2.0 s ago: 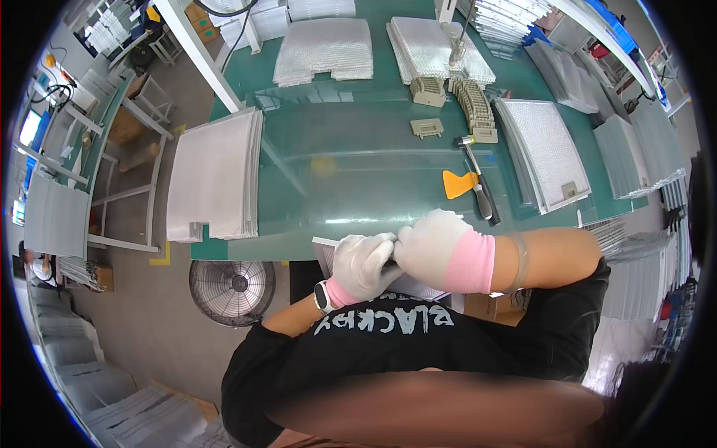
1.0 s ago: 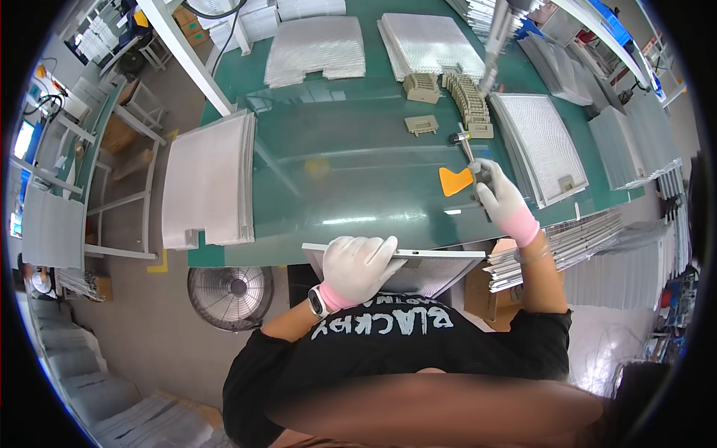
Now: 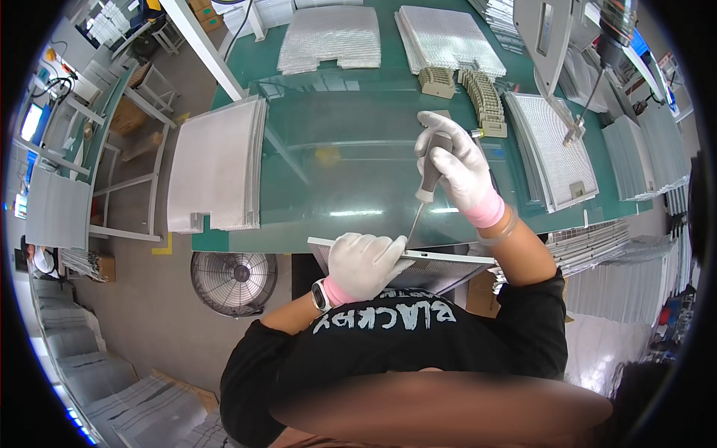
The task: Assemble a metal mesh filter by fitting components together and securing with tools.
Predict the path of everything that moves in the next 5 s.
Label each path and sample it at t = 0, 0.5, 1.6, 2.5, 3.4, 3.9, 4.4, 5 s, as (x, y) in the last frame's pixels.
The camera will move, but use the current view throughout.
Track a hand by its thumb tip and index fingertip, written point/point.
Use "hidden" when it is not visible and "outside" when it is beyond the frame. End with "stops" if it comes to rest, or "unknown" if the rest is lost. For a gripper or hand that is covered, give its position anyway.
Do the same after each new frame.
gray-handled screwdriver: (427, 188) (412, 194) (423, 203) (427, 208) (461, 204) (424, 249) (501, 160) (512, 185)
left hand: (407, 261)/(401, 241) (412, 266)/(405, 249) (413, 271)/(404, 261) (412, 273)/(405, 262) (411, 268)/(401, 244) (415, 266)/(404, 245) (404, 257)/(398, 238) (402, 247)/(399, 235)
right hand: (430, 150)/(418, 117) (423, 146)/(387, 127) (437, 143)/(411, 144) (447, 140)/(426, 143) (458, 216)/(438, 196) (418, 258)/(413, 244) (494, 164)/(497, 152) (423, 250)/(426, 215)

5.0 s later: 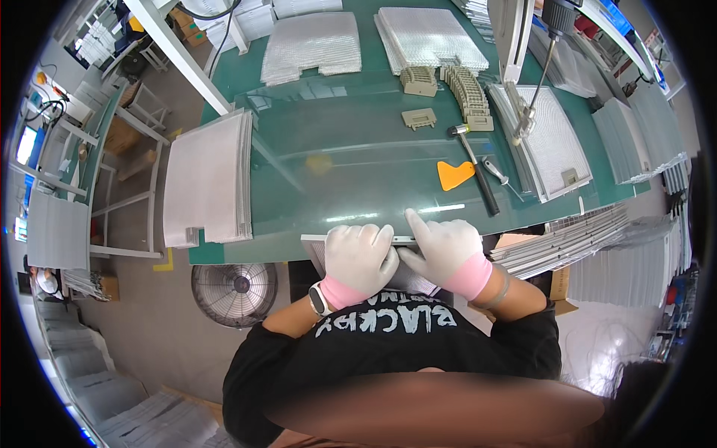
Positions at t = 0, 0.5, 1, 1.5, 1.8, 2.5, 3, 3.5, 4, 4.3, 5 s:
framed metal mesh filter: (398, 271) (400, 278) (412, 276) (404, 271) (402, 273) (401, 278) (403, 278) (404, 278) (405, 278) (406, 280) (407, 284)
orange power driver with gray screw feeder: (538, 34) (538, 34) (538, 34) (466, 45) (479, 130) (539, 131) (491, 150) (488, 151) (468, 166) (470, 169) (482, 194)
left hand: (391, 248)/(387, 236) (402, 267)/(396, 247) (404, 262)/(390, 254) (394, 259)/(386, 244) (396, 260)/(389, 246) (400, 264)/(393, 248) (402, 263)/(392, 253) (405, 265)/(390, 259) (406, 266)/(389, 264) (405, 270)/(393, 264) (410, 271)/(407, 256)
right hand: (413, 250)/(413, 214) (417, 263)/(424, 235) unknown

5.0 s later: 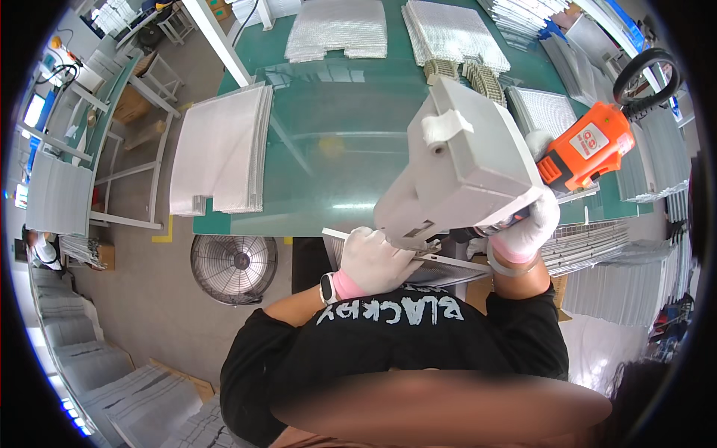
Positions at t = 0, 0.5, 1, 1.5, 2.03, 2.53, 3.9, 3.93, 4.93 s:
framed metal mesh filter: (417, 269) (418, 264) (395, 232) (382, 195) (376, 198) (376, 189) (357, 141) (348, 139) (324, 132)
orange power driver with gray screw feeder: (506, 179) (492, 143) (602, 37) (591, 17) stops
black-handled mallet: (504, 185) (504, 185) (504, 185) (504, 185) (504, 185) (504, 185) (525, 229) (529, 230) (589, 200)
left hand: (421, 256)/(420, 241) (412, 252)/(411, 232) (366, 195)/(374, 173) (352, 134)/(354, 120) (346, 279)/(352, 239) (304, 244)/(319, 246) (462, 165)/(462, 141) (456, 158)/(453, 131) (438, 142)/(414, 131)
right hand: (542, 188)/(526, 148) (555, 127)/(515, 79) unknown

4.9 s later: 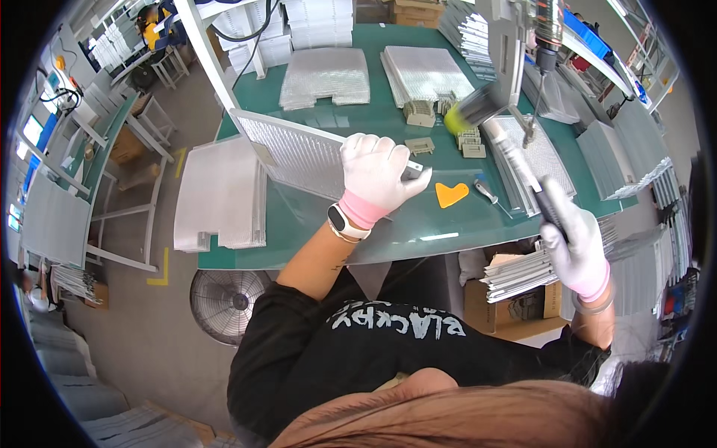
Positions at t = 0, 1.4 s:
framed metal mesh filter: (325, 168) (308, 190)
black-handled mallet: (527, 174) (441, 208)
left hand: (421, 171)/(401, 163) (303, 187)/(311, 197)
right hand: (544, 229)/(546, 180) (453, 231)/(457, 203)

